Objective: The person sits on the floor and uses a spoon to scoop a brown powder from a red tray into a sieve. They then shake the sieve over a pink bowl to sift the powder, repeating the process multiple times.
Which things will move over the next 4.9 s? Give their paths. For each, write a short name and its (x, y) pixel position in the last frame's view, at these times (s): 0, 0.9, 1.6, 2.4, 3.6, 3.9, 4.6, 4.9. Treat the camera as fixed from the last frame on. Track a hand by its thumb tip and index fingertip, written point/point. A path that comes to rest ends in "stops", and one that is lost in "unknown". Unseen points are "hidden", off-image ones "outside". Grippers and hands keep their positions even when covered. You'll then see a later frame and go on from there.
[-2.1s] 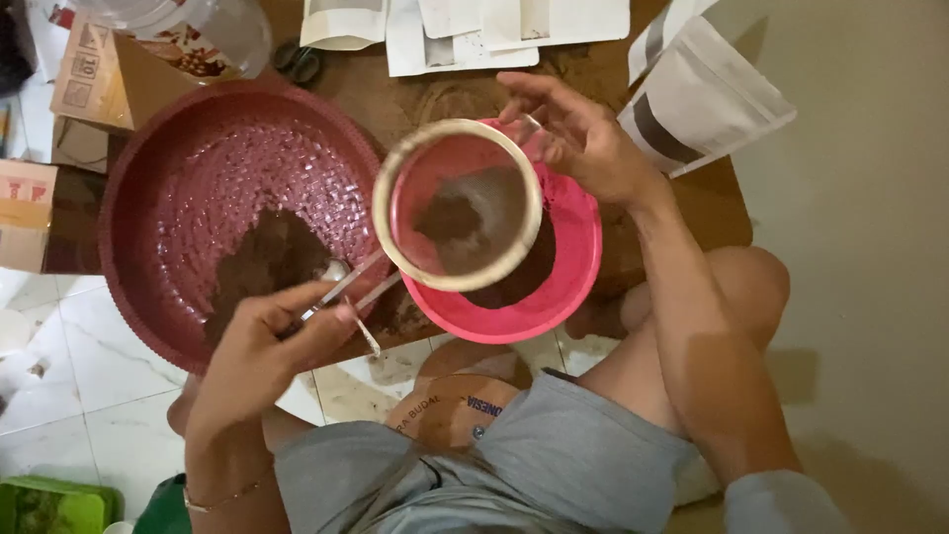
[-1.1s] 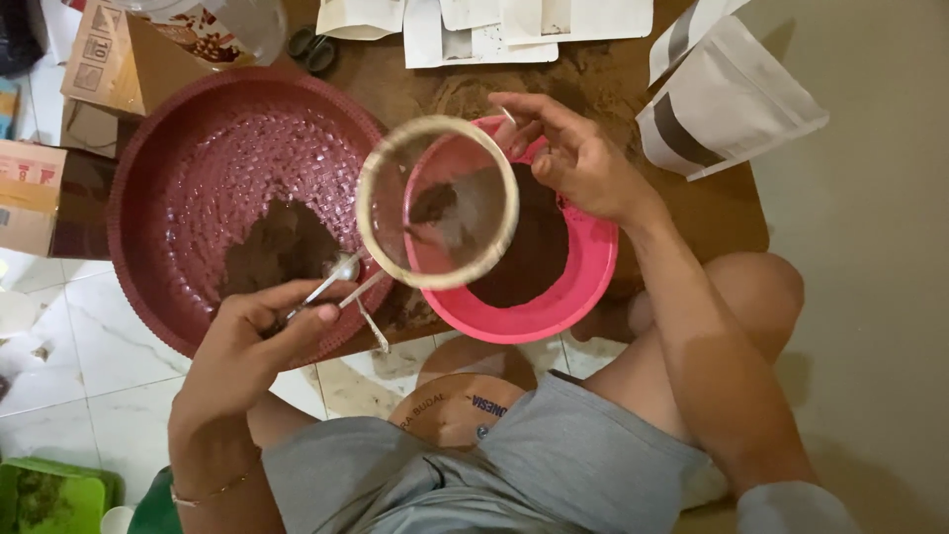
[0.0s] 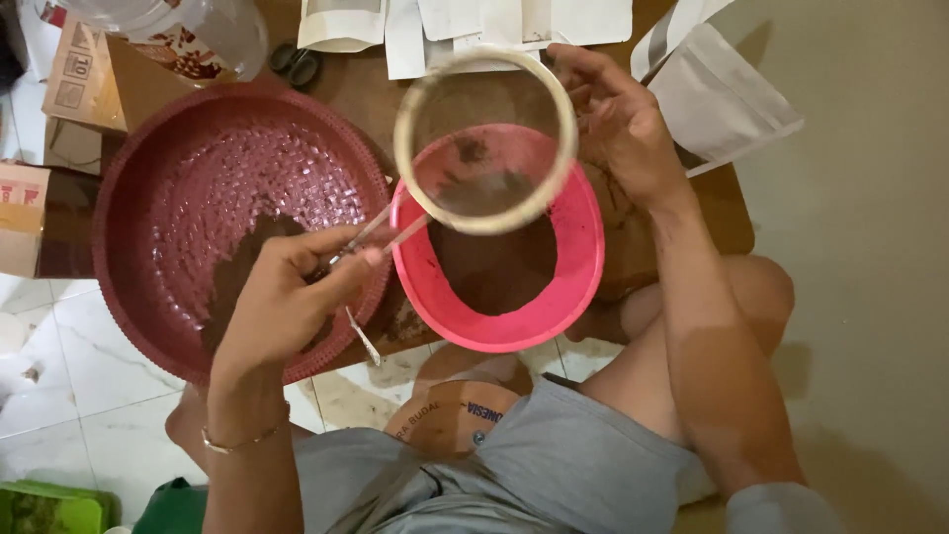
metal mesh sieve: (485, 141) (537, 169) (526, 156) (506, 154) (520, 168) (510, 162) (310, 225) (165, 286)
left hand: (373, 260)/(388, 228) (410, 265)/(426, 241) (408, 261)/(426, 235) (398, 257)/(415, 228) (410, 275)/(429, 246) (406, 266)/(425, 243) (286, 371)/(287, 327) (235, 420)/(210, 378)
right hand: (612, 111)/(555, 55) (657, 101)/(589, 50) (610, 96)/(577, 57) (603, 88)/(571, 59) (587, 109)/(560, 65) (600, 109)/(565, 61) (573, 124)/(562, 72) (455, 356)/(455, 338)

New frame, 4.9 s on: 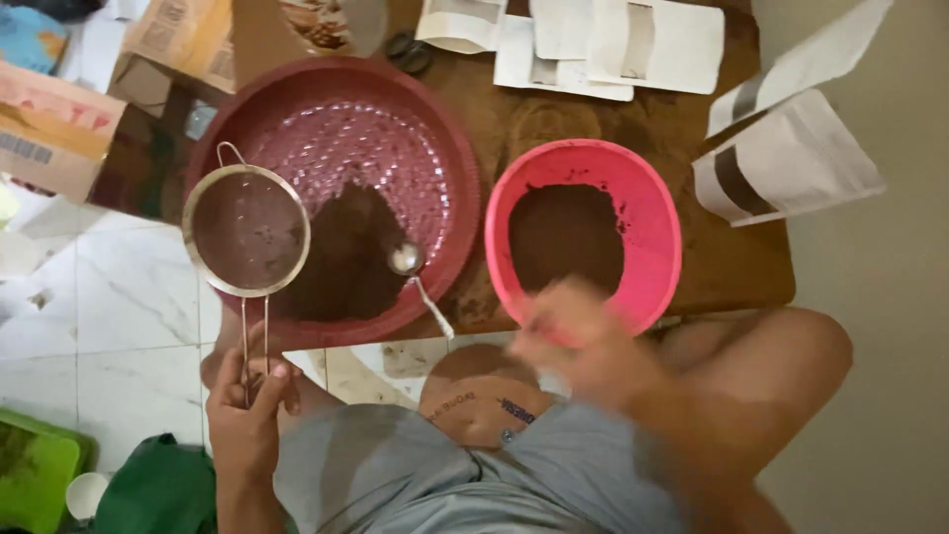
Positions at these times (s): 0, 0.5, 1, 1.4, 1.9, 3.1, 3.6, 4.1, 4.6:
metal mesh sieve: (246, 230) (229, 244) (303, 185) (252, 185) (208, 135) (297, 212) (278, 181) (265, 166) (292, 205)
metal spoon: (423, 292) (423, 292) (402, 315) (357, 312) (283, 300) (234, 232) (328, 268) (318, 278) (227, 213)
left hand: (281, 372)/(263, 326) (257, 392)/(254, 347) (204, 260)/(213, 287) (165, 242)/(158, 290) (147, 226)/(178, 223) (203, 249)/(217, 276) (186, 235)/(217, 238) (182, 225)/(216, 230) (197, 242)/(190, 277)
right hand: (521, 349)/(524, 332) (453, 385)/(451, 366) (461, 353)/(453, 360) (438, 335)/(435, 356) (395, 337)/(398, 325) (376, 265)/(356, 238) (438, 305)/(429, 277) (422, 311)/(416, 287) (371, 265)/(351, 229)

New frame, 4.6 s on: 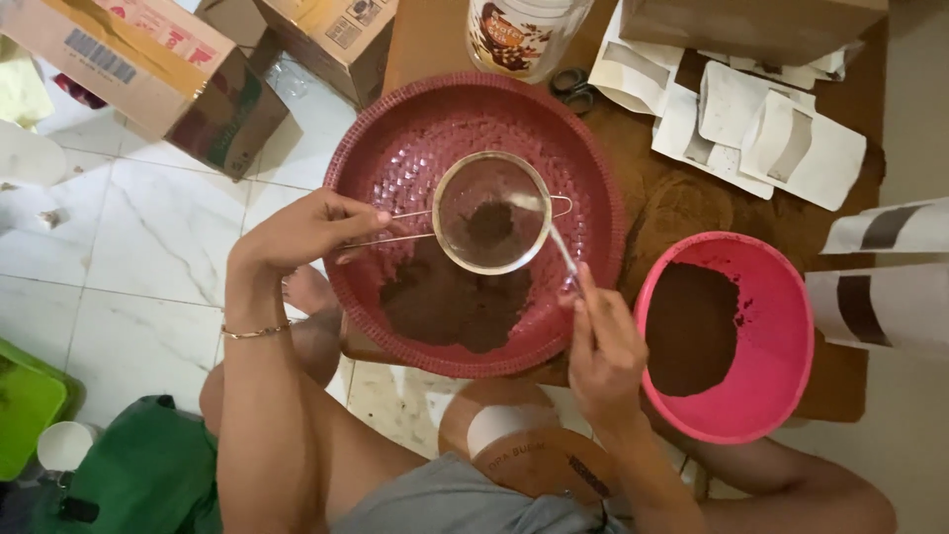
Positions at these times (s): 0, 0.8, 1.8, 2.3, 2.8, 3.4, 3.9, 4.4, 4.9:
metal mesh sieve: (491, 212) (477, 160) (479, 159) (478, 158) (475, 156) (477, 160) stops
metal spoon: (555, 237) (553, 312) (559, 288) (574, 294) (565, 314) (561, 319) (555, 321) (539, 350) (553, 325)
left hand: (380, 220)/(366, 256) (373, 193)/(393, 204) (383, 188)/(390, 213) (385, 191)/(400, 199) stops
right hand: (579, 301)/(578, 262) (569, 363)/(567, 324) (575, 335)/(567, 301) (579, 349)/(586, 310) (584, 379)/(579, 337) (587, 376)/(578, 344) (587, 374)/(574, 341) (566, 414)/(554, 377) (570, 388)/(566, 350)

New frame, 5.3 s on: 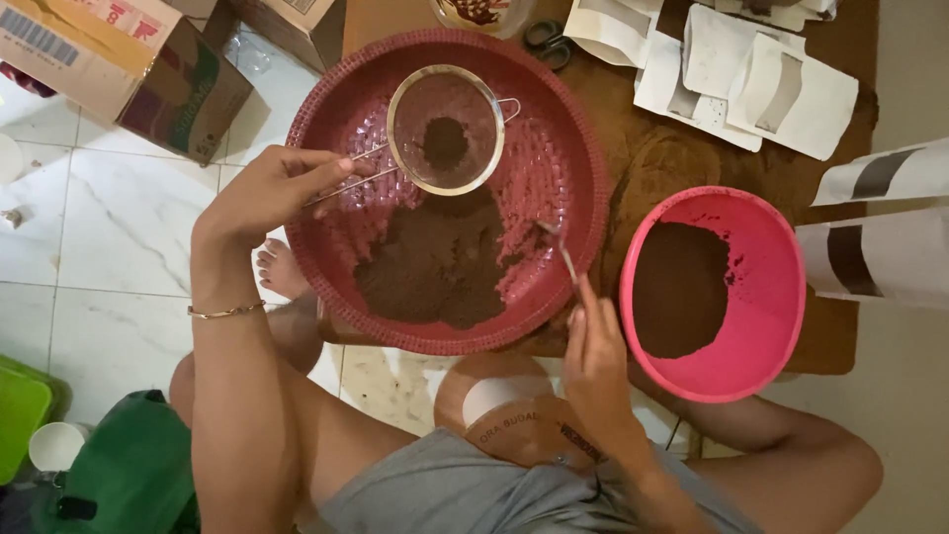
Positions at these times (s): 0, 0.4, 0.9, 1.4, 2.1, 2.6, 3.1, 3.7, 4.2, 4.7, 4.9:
metal mesh sieve: (445, 129) (441, 127) (442, 133) (442, 134) (454, 151) (503, 196) (595, 228) (701, 270) (698, 274) (673, 266) (677, 281)
metal spoon: (566, 260) (528, 310) (568, 261) (567, 258) (522, 325) (519, 341) stops
left hand: (348, 170)/(367, 178) (343, 170)/(360, 177) (347, 176)/(358, 178) (347, 174)/(365, 180) (353, 180)/(337, 224) (398, 261)/(418, 236) (512, 338)/(516, 315) (592, 312)/(595, 330) (585, 325)/(593, 327) (564, 330)/(574, 330) (564, 336)/(569, 357)
right hand: (578, 318)/(576, 279) (555, 369)/(544, 332) (571, 329)/(577, 289) (573, 324)/(578, 283) (543, 372)/(547, 325) (660, 420)/(625, 359) (787, 274)/(808, 224) (856, 274)/(852, 184) (851, 298)/(829, 188) (835, 298)/(808, 189) (832, 299)/(799, 189)

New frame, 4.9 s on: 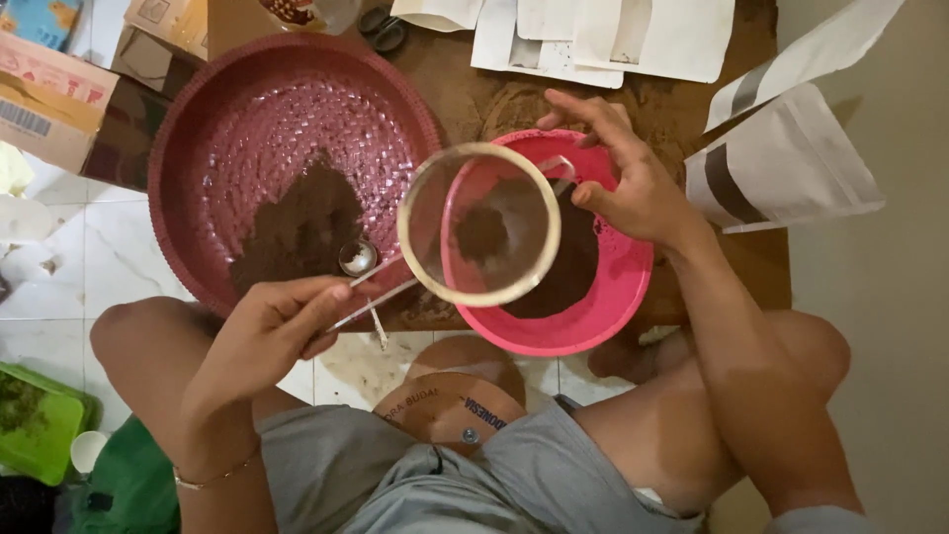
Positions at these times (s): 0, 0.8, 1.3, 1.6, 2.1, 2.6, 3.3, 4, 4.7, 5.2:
metal mesh sieve: (479, 224) (482, 210) (519, 212) (539, 197) (560, 176) (558, 169) (563, 165) (580, 164) (312, 163) (171, 191)
metal spoon: (371, 306) (371, 306) (371, 306) (371, 306) (371, 306) (371, 306) (371, 306) (371, 306) (371, 306) (349, 292)
left hand: (341, 293)/(366, 315) (347, 278)/(380, 288) (372, 265)/(406, 276) (393, 259)/(425, 271) (410, 241)/(439, 259) (416, 232)/(444, 254) (420, 226)/(449, 242) (435, 227)/(464, 237) (219, 283)/(252, 262) (165, 316)/(190, 286)
right hand: (572, 207)/(548, 97) (578, 195)/(556, 92) (608, 165)/(586, 77) (635, 164)/(601, 66) (676, 145)/(632, 49) (688, 132)/(641, 46) (691, 142)/(650, 44) (704, 132)/(660, 47) (536, 274)/(523, 255) (367, 323)/(382, 271)

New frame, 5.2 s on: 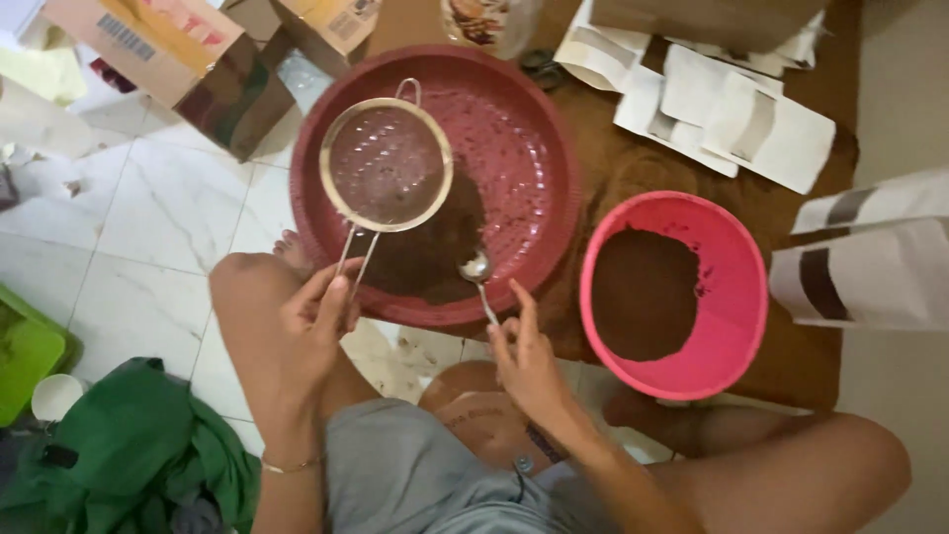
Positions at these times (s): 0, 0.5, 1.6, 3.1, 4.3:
metal mesh sieve: (385, 165) (383, 174) (400, 182) (401, 182) (638, 230)
metal spoon: (483, 297) (473, 289) (510, 184) (525, 237) (527, 321)
left hand: (341, 278)/(365, 255) (337, 284)/(359, 263) (349, 284)/(370, 268) (354, 281)/(375, 265) (537, 287)/(538, 297)
right hand: (496, 330)/(515, 285) (495, 313)/(496, 279) (550, 237)/(554, 198) (563, 271)/(575, 236) (785, 239)/(799, 200)

